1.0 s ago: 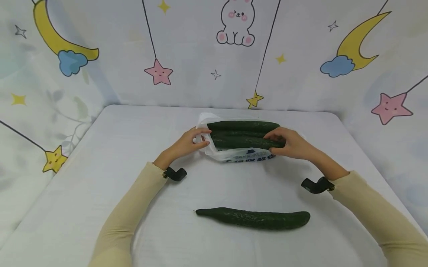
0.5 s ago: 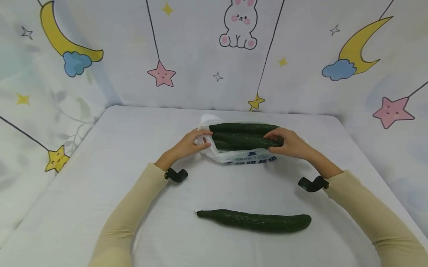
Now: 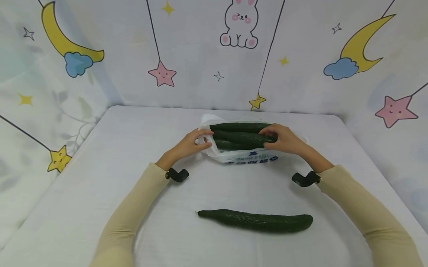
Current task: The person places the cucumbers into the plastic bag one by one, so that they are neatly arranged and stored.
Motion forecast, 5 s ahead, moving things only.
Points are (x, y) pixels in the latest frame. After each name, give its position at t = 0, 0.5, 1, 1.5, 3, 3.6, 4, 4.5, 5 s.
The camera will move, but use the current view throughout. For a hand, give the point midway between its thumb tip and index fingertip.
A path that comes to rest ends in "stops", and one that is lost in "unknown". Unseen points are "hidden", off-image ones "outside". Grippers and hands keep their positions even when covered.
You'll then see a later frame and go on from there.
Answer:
dark green cucumber: (254, 139) (251, 137) stops
right hand: (264, 139) (257, 137) (253, 134) (249, 132) (255, 133) (255, 134) (256, 135) (254, 145) (253, 157)

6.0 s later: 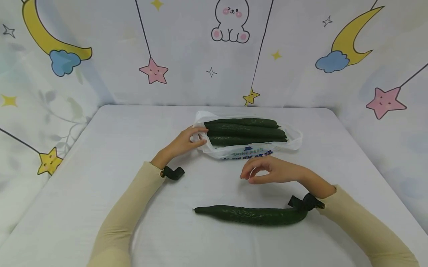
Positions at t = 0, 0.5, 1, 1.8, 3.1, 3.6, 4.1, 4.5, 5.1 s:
long bumpy green cucumber: (251, 216) (251, 216) (251, 216) (251, 216) (254, 193) (257, 184) (262, 167) (265, 158) (261, 146)
right hand: (249, 182) (252, 195) (256, 213) (251, 220) (254, 197) (259, 187) (263, 169) (266, 160) (265, 148)

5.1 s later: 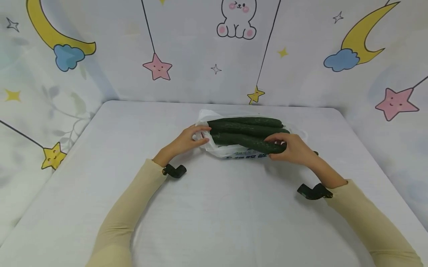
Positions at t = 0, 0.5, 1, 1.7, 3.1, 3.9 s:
long bumpy green cucumber: (265, 146) (264, 138) (260, 133) (254, 127) (247, 120) (249, 121)
right hand: (269, 149) (269, 141) (265, 136) (258, 129) (246, 120) (248, 120)

